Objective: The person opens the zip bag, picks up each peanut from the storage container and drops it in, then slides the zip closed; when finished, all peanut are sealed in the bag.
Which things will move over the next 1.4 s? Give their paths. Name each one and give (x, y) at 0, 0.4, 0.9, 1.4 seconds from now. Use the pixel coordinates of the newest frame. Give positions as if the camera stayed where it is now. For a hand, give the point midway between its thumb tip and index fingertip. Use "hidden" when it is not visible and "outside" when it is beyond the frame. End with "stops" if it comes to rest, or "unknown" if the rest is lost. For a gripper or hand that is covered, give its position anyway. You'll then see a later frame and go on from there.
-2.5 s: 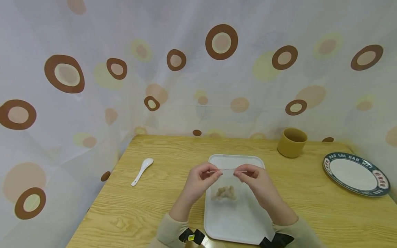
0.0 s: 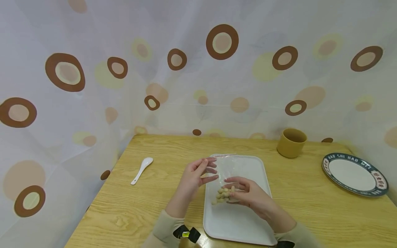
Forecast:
clear zip bag of peanuts: (225, 180) (219, 170) (195, 175) (186, 180)
left hand: (217, 159) (216, 169) (195, 177) (183, 182)
right hand: (230, 182) (226, 175) (208, 176) (201, 179)

